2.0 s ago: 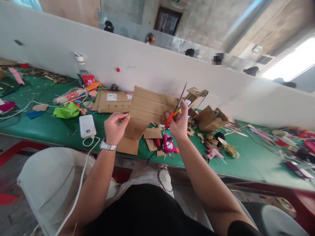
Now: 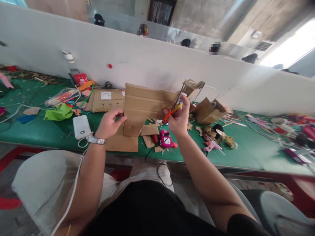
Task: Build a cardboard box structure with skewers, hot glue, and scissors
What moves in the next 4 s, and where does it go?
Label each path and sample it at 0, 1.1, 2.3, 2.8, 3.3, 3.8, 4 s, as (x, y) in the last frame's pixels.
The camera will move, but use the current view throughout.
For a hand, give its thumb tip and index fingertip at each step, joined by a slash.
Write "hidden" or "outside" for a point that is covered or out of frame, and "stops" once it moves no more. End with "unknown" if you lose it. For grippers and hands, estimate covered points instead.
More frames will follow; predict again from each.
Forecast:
left hand: (126, 117)/(124, 116) (124, 119)/(125, 119) (124, 112)/(125, 119) (130, 116)/(124, 119) (131, 115)/(124, 119) (134, 118)/(130, 117) (134, 117)/(130, 117)

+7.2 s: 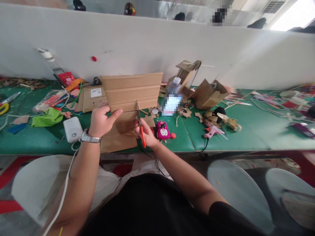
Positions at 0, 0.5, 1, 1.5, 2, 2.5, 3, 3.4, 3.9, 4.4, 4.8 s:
creased rectangular cardboard sheet: (132, 92) (132, 92) (132, 91) (132, 92) (134, 93) (136, 93) (136, 94) (139, 96) stops
orange-handled scissors: (140, 125) (140, 124) (141, 125) (142, 131) (152, 142) (168, 106) (165, 105) stops
left hand: (121, 110)/(111, 118) (121, 110)/(111, 117) (121, 110)/(111, 118) (121, 110)/(111, 117) (121, 110)/(113, 117) (121, 110)/(114, 117) (122, 111)/(118, 114) (121, 116)/(114, 116) (116, 115)/(114, 116) (116, 115)/(113, 116) (115, 114)/(111, 114)
right hand: (135, 128)/(136, 127) (134, 128)/(136, 127) (137, 128)/(135, 127) (137, 132)/(135, 132) (146, 141)/(146, 140) (154, 104)/(165, 104) (150, 105)/(162, 105) stops

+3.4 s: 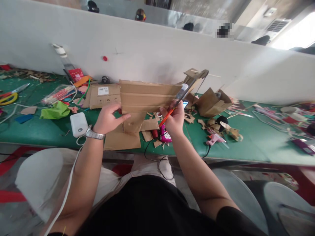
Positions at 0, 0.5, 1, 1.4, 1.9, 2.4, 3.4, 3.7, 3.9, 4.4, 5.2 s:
creased rectangular cardboard sheet: (149, 98) (149, 97) (150, 98) (149, 98) (149, 98) (149, 98) (148, 98) (149, 98) (149, 97) (149, 97) (148, 107)
orange-handled scissors: (174, 108) (174, 108) (174, 108) (174, 108) (174, 108) (174, 108) (174, 109) (174, 109) (174, 109) (175, 109) (182, 111)
left hand: (130, 115)/(122, 115) (124, 114)/(122, 114) (125, 114)/(122, 115) (124, 113)/(120, 113) (127, 113)/(121, 118) (131, 114)/(121, 119) (131, 114)/(124, 118) (127, 115)/(123, 118) (125, 116)/(121, 119) (123, 112)/(117, 121) (117, 110)/(119, 107)
right hand: (159, 107)/(171, 108) (160, 107)/(171, 107) (159, 108)/(171, 108) (160, 107)/(171, 107) (160, 107)/(172, 108) (160, 108)/(171, 109) (160, 108)/(171, 109) (159, 108)/(171, 109) (160, 107)/(171, 108) (159, 108)/(171, 109) (165, 114)/(177, 113)

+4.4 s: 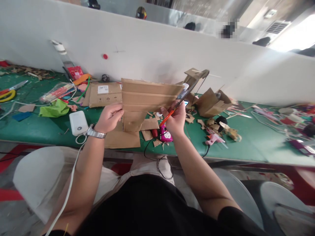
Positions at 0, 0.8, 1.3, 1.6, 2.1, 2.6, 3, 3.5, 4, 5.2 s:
creased rectangular cardboard sheet: (150, 96) (149, 106) (153, 137) (161, 126) (139, 134) (132, 131) (139, 138) stops
orange-handled scissors: (175, 108) (183, 111) (183, 126) (201, 129) (178, 139) (163, 178) (157, 175) (154, 171) stops
left hand: (124, 110)/(118, 120) (117, 109)/(120, 106) (141, 120)/(141, 116) (140, 130)/(141, 126) (136, 142)/(134, 137) (127, 138)/(123, 132) (134, 144)/(131, 135) (136, 142)/(132, 134) stops
right hand: (160, 107)/(172, 108) (166, 114)/(177, 113) (166, 128)/(178, 124) (182, 128)/(192, 130) (165, 139)/(171, 140) (157, 188)/(152, 178) (151, 179)/(149, 176) (148, 173)/(148, 174) (144, 172)/(148, 174) (144, 171)/(147, 174)

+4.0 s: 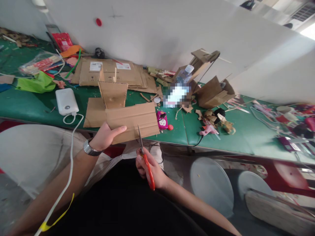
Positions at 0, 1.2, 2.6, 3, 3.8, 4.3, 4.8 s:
left hand: (128, 126)/(126, 116) (129, 127)/(127, 117) (128, 127)/(127, 119) (129, 127)/(127, 119) (128, 128)/(128, 120) (129, 128)/(128, 120) (129, 130)/(129, 123)
right hand: (134, 155)/(138, 157) (134, 155)/(138, 157) (134, 150)/(137, 158) (131, 151)/(137, 154) (135, 146)/(137, 155) (134, 145)/(137, 152) (131, 145)/(135, 152)

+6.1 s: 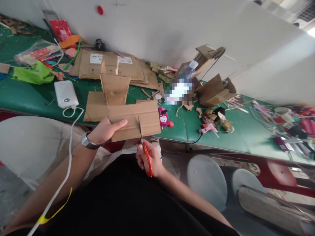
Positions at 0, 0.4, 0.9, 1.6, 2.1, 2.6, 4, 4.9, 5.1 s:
creased rectangular cardboard sheet: (134, 121) (134, 120) (134, 120) (133, 119) (134, 120) hidden (153, 143) (142, 126) (142, 126)
orange-handled scissors: (143, 145) (143, 144) (143, 141) (142, 139) (143, 142) (142, 152) (191, 130) (170, 130) (169, 129)
right hand: (139, 143)/(134, 146) (137, 142)/(134, 146) (137, 139)/(135, 145) (131, 139)/(136, 147) (136, 141)/(135, 146) (136, 156)/(134, 150) (176, 133)/(180, 127) (153, 130)/(158, 124) (153, 128)/(158, 123)

